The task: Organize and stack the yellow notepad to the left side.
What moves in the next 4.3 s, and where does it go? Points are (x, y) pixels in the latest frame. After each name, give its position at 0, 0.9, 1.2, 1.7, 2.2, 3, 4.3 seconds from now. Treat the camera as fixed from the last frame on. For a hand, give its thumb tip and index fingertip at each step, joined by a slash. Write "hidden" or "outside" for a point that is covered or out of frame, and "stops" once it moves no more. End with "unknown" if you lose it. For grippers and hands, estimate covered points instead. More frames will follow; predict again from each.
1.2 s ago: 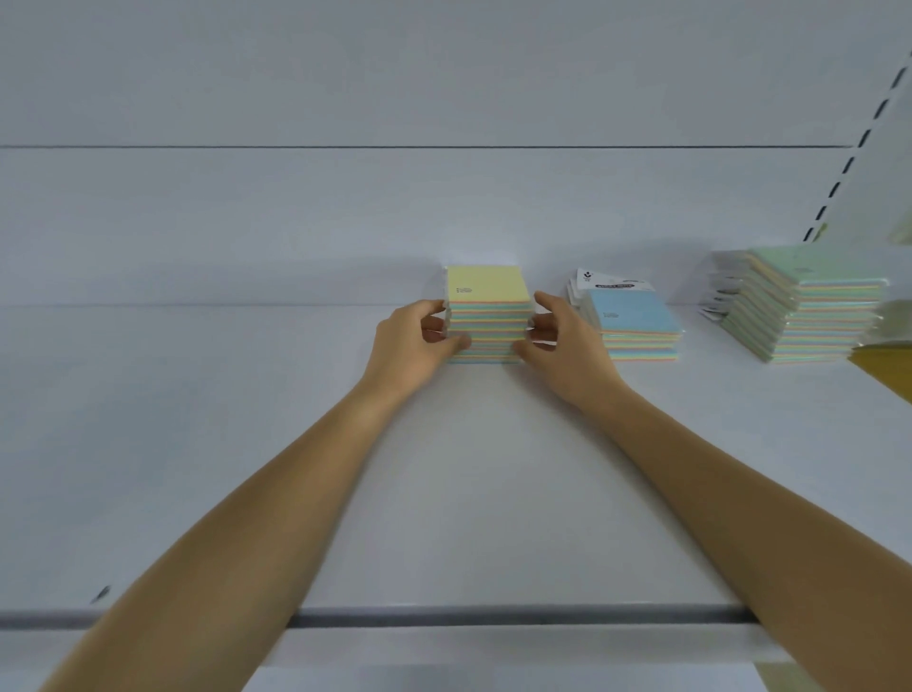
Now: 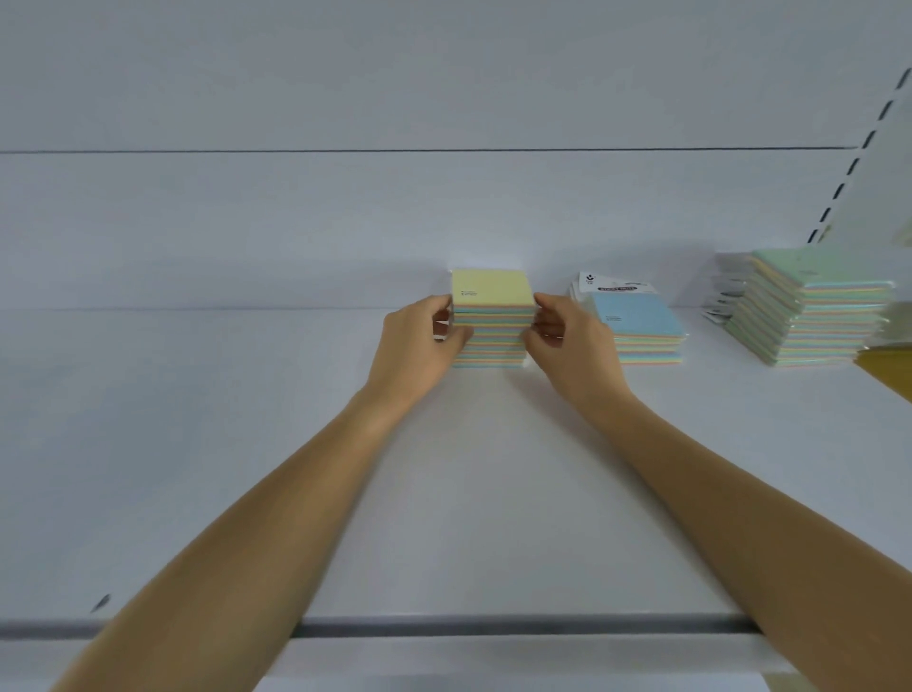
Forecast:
left hand: (466, 324)/(468, 304) (467, 334)/(436, 288) (465, 357)/(444, 315) (460, 296)/(440, 240) (630, 342)/(596, 298) (629, 350)/(603, 303) (626, 358)/(600, 318)
right hand: (529, 329)/(527, 294) (512, 334)/(541, 289) (523, 355)/(525, 319) (562, 296)/(579, 244) (655, 346)/(652, 305) (671, 356)/(674, 305) (692, 357)/(676, 318)

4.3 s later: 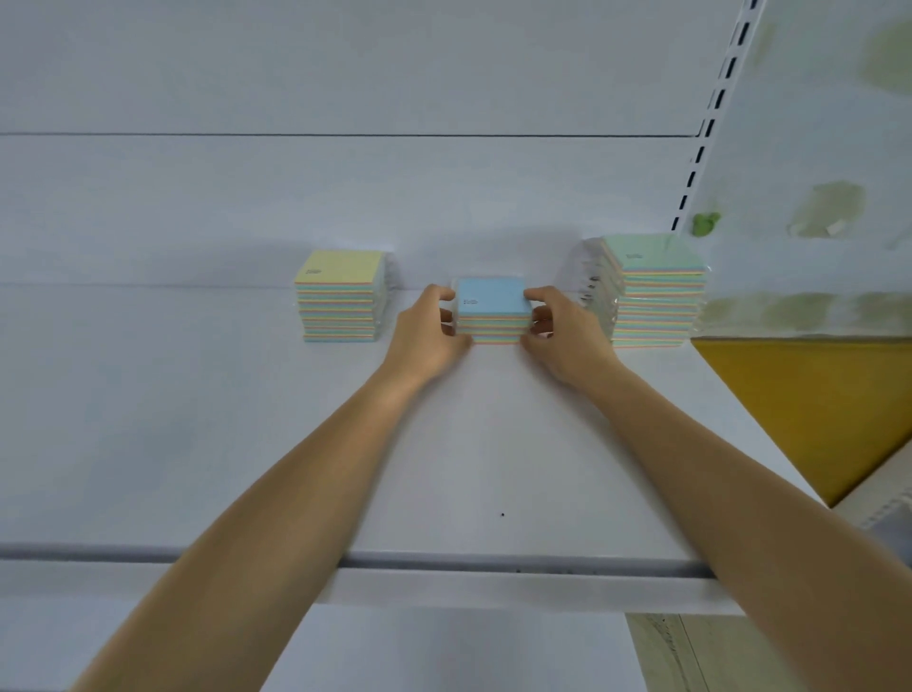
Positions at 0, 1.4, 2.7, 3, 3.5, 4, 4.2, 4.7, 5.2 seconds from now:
left hand: (469, 335)/(453, 298) (454, 310)/(434, 289) (624, 336)/(603, 304) (615, 324)/(609, 318) (627, 305)/(614, 294) (617, 291)/(612, 271) (622, 286)/(614, 265) (623, 270)/(613, 253) (624, 265)/(614, 238)
right hand: (531, 336)/(524, 299) (542, 281)/(545, 237) (680, 337)/(666, 319) (688, 323)/(667, 325) (693, 307)/(673, 305) (699, 300)/(690, 279) (702, 287)/(704, 269) (708, 277)/(700, 257) (699, 283)/(704, 252)

